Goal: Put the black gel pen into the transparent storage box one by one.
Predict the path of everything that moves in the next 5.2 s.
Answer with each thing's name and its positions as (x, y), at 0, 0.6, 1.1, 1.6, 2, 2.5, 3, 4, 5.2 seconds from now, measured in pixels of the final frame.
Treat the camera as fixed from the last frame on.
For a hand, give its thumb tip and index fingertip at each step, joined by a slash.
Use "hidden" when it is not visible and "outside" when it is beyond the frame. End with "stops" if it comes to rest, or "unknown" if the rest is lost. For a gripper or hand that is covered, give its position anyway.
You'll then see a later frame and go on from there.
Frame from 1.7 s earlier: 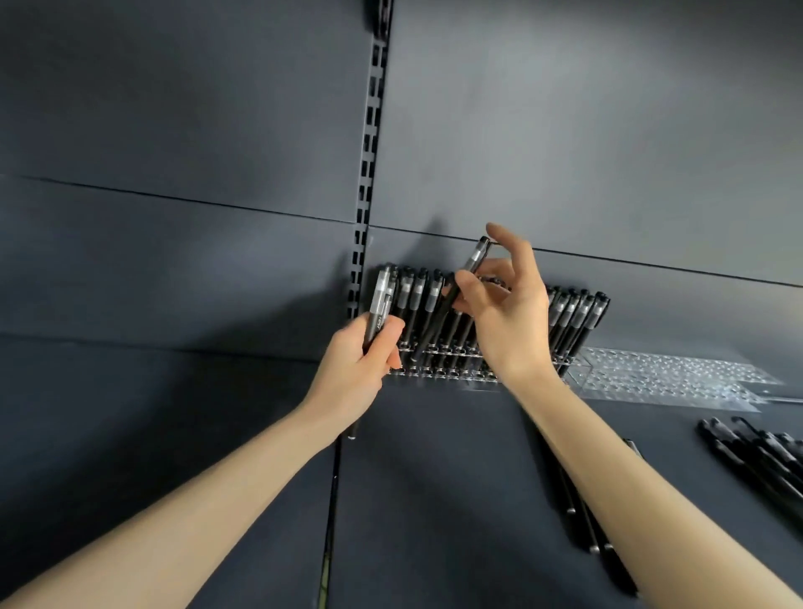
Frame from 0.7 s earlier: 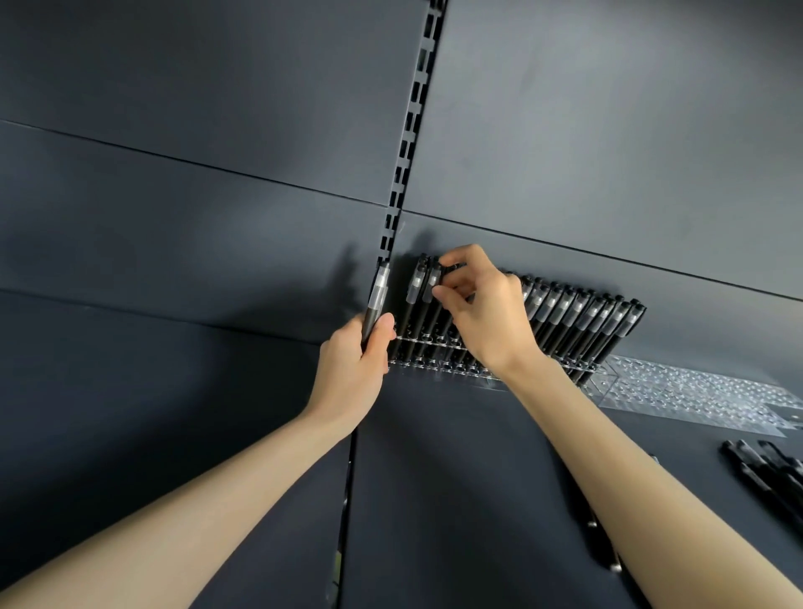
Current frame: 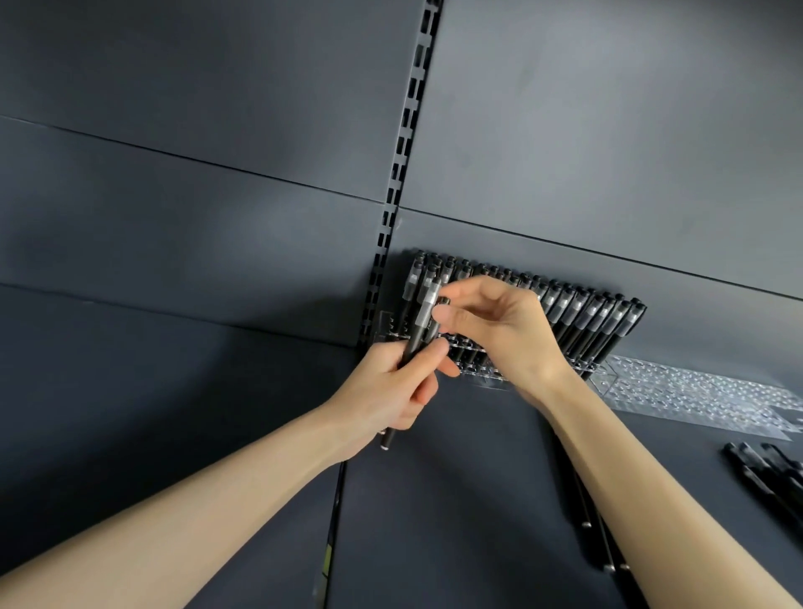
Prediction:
black gel pen: (419, 352) (455, 296) (460, 292) (440, 309) (438, 307) (436, 312) stops
black gel pen: (409, 352) (379, 339) (370, 327) (379, 326) (381, 327) (383, 328) (420, 339) (479, 293) (450, 317)
left hand: (443, 341)/(453, 373) (405, 321)/(410, 355) (373, 309)/(387, 338) (383, 313)/(397, 340) (387, 315)/(401, 342) (386, 316)/(403, 343) (431, 339)/(434, 353) (427, 341)/(389, 304) (413, 335)/(372, 317)
right hand: (434, 312)/(436, 295) (485, 266)/(502, 231) (480, 262)/(502, 234) (460, 281)/(459, 254) (459, 275)/(457, 254) (455, 284)/(453, 267) (436, 303)/(445, 288) (496, 262)/(517, 242) (488, 300)/(486, 288)

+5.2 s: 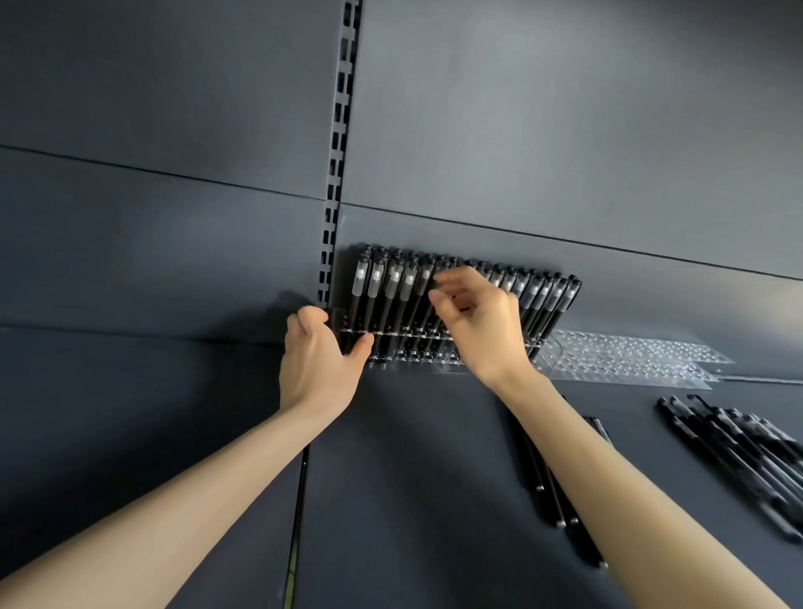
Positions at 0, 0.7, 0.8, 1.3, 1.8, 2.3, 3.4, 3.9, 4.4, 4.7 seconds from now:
black gel pen: hidden hidden hidden (520, 454) (534, 395) (475, 304) (419, 312) (420, 313) stops
black gel pen: hidden hidden hidden (500, 452) (510, 381) (384, 309) (379, 320) (407, 324) (425, 330) (454, 299)
black gel pen: hidden hidden hidden (522, 456) (531, 406) (384, 318) (374, 329) (396, 339) (410, 343) (378, 339)
left hand: (367, 332)/(324, 318) (577, 443)/(521, 409) (567, 440)/(516, 413) (537, 426)/(527, 445) (553, 386)/(560, 395) (401, 313)/(391, 317) (388, 321)/(392, 344) (410, 333)/(421, 354) (431, 341)/(432, 366) (390, 325)/(389, 352)
right hand: (436, 290)/(433, 279) (554, 419)/(538, 404) (554, 422)/(535, 404) (557, 425)/(538, 404) (562, 359)/(561, 352) (505, 263)/(522, 252) (438, 275)/(434, 261) (446, 287)/(445, 279) (445, 304)/(442, 271) (478, 263)/(495, 240)

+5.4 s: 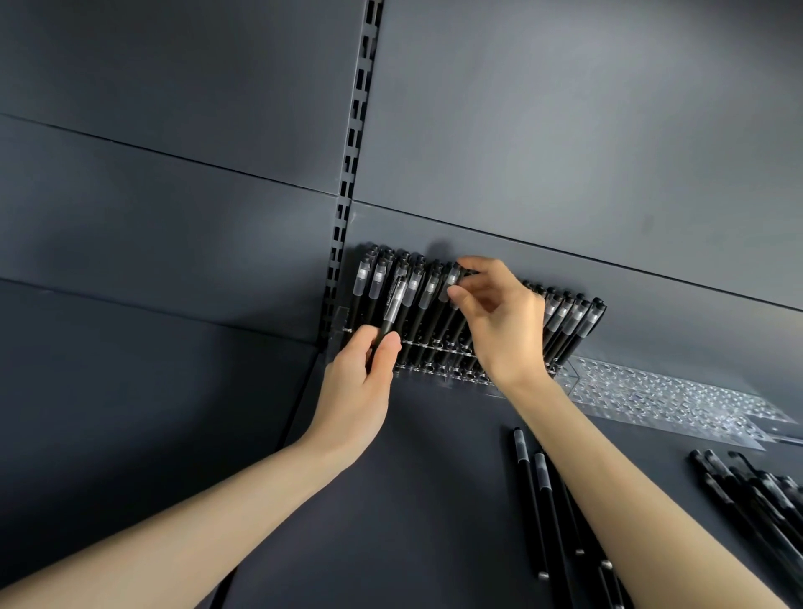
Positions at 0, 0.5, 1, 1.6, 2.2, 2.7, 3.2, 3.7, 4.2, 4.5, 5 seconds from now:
black gel pen: (438, 314) (433, 320) (427, 320) (418, 319) (418, 319) (418, 319) hidden hidden hidden hidden hidden
black gel pen: (383, 333) (392, 330) (419, 354) (469, 298) (451, 318) (447, 325) hidden hidden hidden hidden hidden
black gel pen: hidden hidden hidden hidden hidden hidden hidden hidden (524, 496) (571, 467) (513, 324)
black gel pen: hidden hidden hidden hidden hidden hidden hidden hidden (528, 506) (569, 487) (439, 349)
left hand: (394, 330)/(378, 365) (389, 332)/(391, 357) (429, 359)/(424, 369) (378, 336)/(339, 306) (366, 326)/(334, 308) (366, 325)/(333, 307) (420, 390)/(391, 372) (576, 491)/(522, 444) (562, 463)/(555, 499) (609, 453)/(609, 468) (466, 333)/(463, 351)
right hand: (452, 285)/(453, 260) (453, 293)/(453, 267) (438, 319)/(440, 293) (493, 264)/(507, 247) (472, 285)/(474, 263) (470, 299)/(468, 275) (526, 357)/(517, 357) (571, 476)/(543, 432) (579, 476)/(555, 428) (615, 423)/(605, 397) (542, 292)/(556, 255)

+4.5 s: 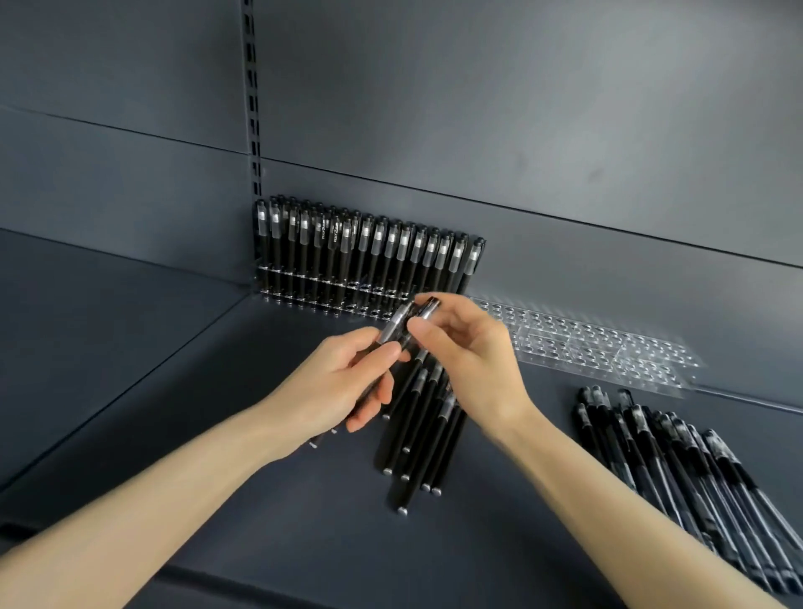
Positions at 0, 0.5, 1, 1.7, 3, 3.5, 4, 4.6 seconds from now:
black gel pen: (388, 362) (374, 252) (358, 236) (355, 263) (354, 263) (354, 263) (354, 263) hidden
black gel pen: (364, 368) (305, 270) (291, 260) (303, 265) (366, 235) (370, 240) (365, 264) hidden
left hand: (400, 342)/(411, 359) (323, 256)/(331, 275) (304, 250)/(308, 267) (313, 257)/(313, 276) (334, 310)/(338, 294) (334, 312)/(338, 294) (335, 313)/(336, 296) (363, 328)/(363, 323)
right hand: (413, 320)/(410, 299) (389, 220)/(405, 188) (373, 210)/(375, 181) (366, 241)/(365, 219) (378, 209)/(391, 189) (380, 212)/(391, 192) (376, 241)/(379, 221) (408, 271)/(405, 272)

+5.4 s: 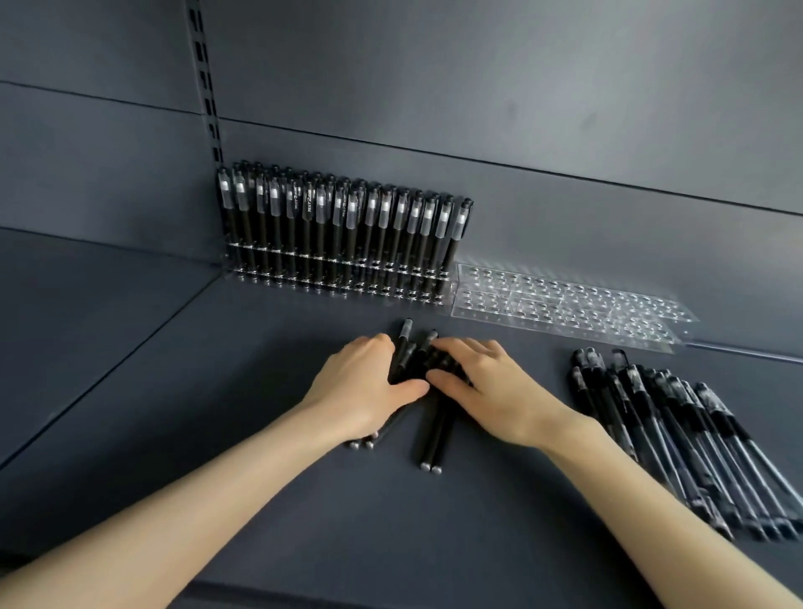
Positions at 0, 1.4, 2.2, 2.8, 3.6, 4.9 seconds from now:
black gel pen: (401, 388) (410, 382) (372, 252) (385, 206) (366, 235) (346, 236)
black gel pen: (390, 378) (391, 377) (344, 246) (306, 212) (311, 221) (380, 201)
black gel pen: (375, 397) (370, 390) (306, 285) (281, 256) (283, 255) (297, 259)
left hand: (430, 375)/(395, 351) (424, 376)/(384, 372) (348, 253)/(358, 271) (301, 217)/(319, 226) (303, 225)/(312, 251) (315, 234)/(312, 261)
right hand: (428, 367)/(427, 330) (433, 370)/(433, 347) (371, 215)/(400, 195) (376, 181)/(406, 138) (374, 208)/(374, 181) (400, 170)/(412, 143)

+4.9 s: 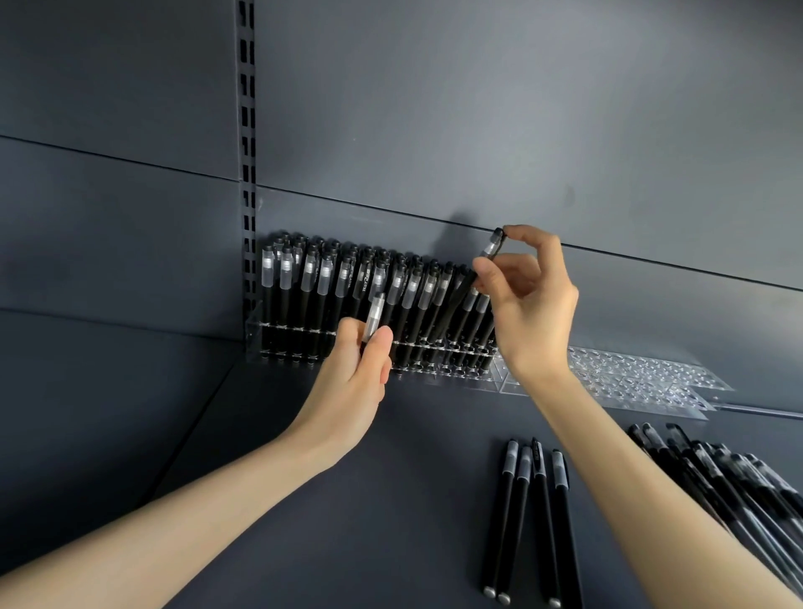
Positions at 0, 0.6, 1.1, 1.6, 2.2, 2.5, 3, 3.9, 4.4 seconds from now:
black gel pen: (462, 289) (434, 323) (433, 325) (432, 327) (432, 327) hidden hidden hidden hidden
black gel pen: (363, 352) (381, 348) (409, 362) (486, 296) (449, 323) (448, 328) (452, 329) (469, 324) hidden
left hand: (385, 323)/(379, 352) (397, 332)/(397, 355) (417, 355)/(431, 371) (400, 387)/(388, 355) (399, 387)/(383, 353) (400, 388)/(381, 355) (399, 395)/(381, 360) (424, 384)/(402, 347) (591, 532)/(507, 452)
right hand: (480, 256)/(506, 233) (450, 297)/(451, 274) (422, 328)/(431, 303) (507, 254)/(522, 239) (467, 293)/(463, 269) (470, 297)/(465, 270) (469, 297)/(465, 271) (476, 300)/(474, 269) (527, 432)/(540, 436)

